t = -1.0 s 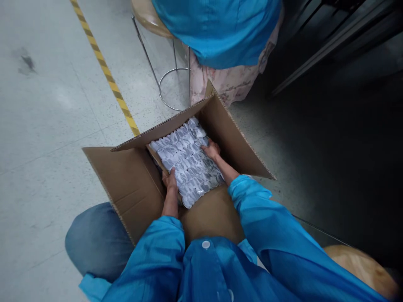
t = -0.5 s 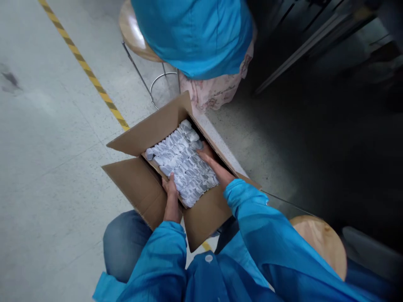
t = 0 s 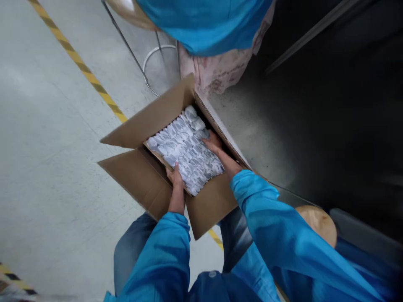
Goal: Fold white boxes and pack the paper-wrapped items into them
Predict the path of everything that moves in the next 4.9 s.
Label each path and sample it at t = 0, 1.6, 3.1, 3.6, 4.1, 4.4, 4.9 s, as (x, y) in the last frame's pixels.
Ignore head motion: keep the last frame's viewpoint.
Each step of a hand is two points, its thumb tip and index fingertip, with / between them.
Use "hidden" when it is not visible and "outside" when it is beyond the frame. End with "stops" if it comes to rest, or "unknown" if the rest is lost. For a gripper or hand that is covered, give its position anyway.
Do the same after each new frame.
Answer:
cardboard sheet of paper-wrapped items: (185, 152) (186, 152) (194, 163) (198, 169) (254, 222) hidden hidden
left hand: (173, 162)/(170, 161) (172, 166)/(170, 165) (176, 180)/(173, 177) (176, 188)/(171, 183) unknown
right hand: (200, 137)/(202, 133) (200, 136)/(204, 133) (215, 145)/(218, 138) (221, 147)/(224, 141) (295, 165)/(286, 148) unknown

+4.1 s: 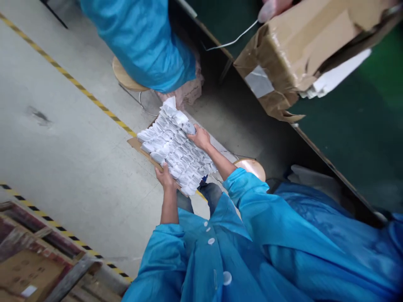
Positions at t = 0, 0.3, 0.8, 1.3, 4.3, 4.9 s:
cardboard sheet of paper-wrapped items: (176, 148) (198, 152) (263, 184) (334, 179) (377, 131) (377, 131)
white folding box: hidden hidden hidden hidden (365, 74) outside
right hand: (188, 134)/(191, 130) (220, 140)/(224, 138) (311, 186)/(312, 185) outside/(400, 185) outside outside/(399, 98)

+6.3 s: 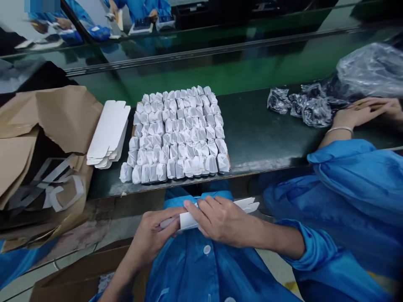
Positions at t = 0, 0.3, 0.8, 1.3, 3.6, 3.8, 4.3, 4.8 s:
white folding box: (205, 215) (175, 213) (168, 210) (176, 160) (155, 192) (169, 211) (189, 210) (194, 206)
paper-wrapped item: (223, 164) (223, 164) (223, 164) (223, 164) (223, 164) (223, 164) (244, 166) (247, 158)
left hand: (181, 219)/(191, 213) (144, 210)/(155, 209) (136, 211)/(146, 206) (123, 208)/(54, 171) unknown
right hand: (199, 219)/(186, 202) (180, 213)/(170, 197) (175, 206)/(169, 193) (174, 187)/(183, 161) (185, 206)/(179, 191) (216, 170)/(216, 159) (249, 164)/(241, 159) (242, 160)/(247, 148)

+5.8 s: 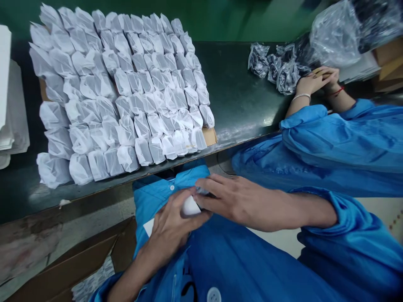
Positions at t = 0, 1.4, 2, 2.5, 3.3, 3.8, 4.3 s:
white folding box: (176, 213) (243, 107) stops
white folding box: hidden outside (139, 153) (173, 175) (150, 200) (162, 205) (156, 207)
left hand: (195, 217)/(199, 196) outside (122, 193)/(25, 150) (131, 191)/(142, 177) (171, 190)/(123, 159) (173, 196)/(157, 179) (169, 196)/(157, 176)

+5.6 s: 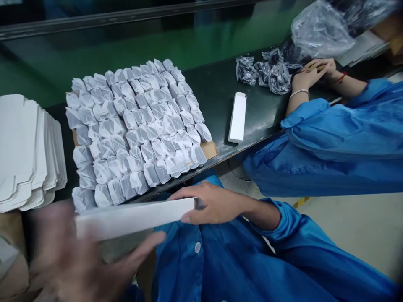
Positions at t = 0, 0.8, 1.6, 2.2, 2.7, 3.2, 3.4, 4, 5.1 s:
white folding box: (135, 218) (187, 220) (183, 218) (177, 225) (165, 222) (191, 168) (276, 115) (314, 81) (314, 81)
white folding box: hidden hidden hidden hidden hidden hidden hidden (1, 145) (161, 198)
paper-wrapped item: (198, 155) (205, 156) (209, 151) (198, 207) (172, 200) hidden hidden hidden hidden
left hand: (157, 216)/(111, 185) (190, 218)/(181, 192) (193, 227)/(185, 204) (186, 226)/(204, 220) (179, 216)/(195, 207) (224, 167)/(242, 147) (203, 179)/(220, 159) (23, 163)/(32, 164) (126, 221)/(137, 201)
right hand: (177, 229)/(164, 210) (213, 156)/(205, 149) (216, 150)/(211, 141) (205, 211)/(200, 208) (184, 208)/(171, 196) (224, 143)/(213, 115) (277, 82)/(268, 75) (216, 81)/(215, 68) (175, 205)/(147, 184)

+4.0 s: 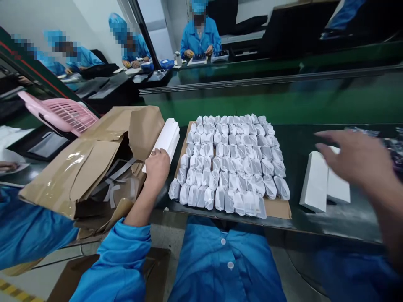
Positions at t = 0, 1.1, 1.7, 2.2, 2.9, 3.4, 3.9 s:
white folding box: (162, 143) (233, 228) (227, 203) (224, 247) (227, 245) (217, 251) (204, 228)
left hand: (164, 154)/(163, 155) (205, 227)/(211, 216) (231, 245)/(193, 188) (236, 251)/(227, 220) (233, 249)/(221, 209) (227, 255)/(218, 215) unknown
right hand: (313, 148)/(315, 137) (241, 243)/(230, 209) (247, 226)/(258, 201) (254, 201)/(242, 204) (232, 236)/(228, 231) (221, 244)/(211, 231) (231, 276)/(221, 247)

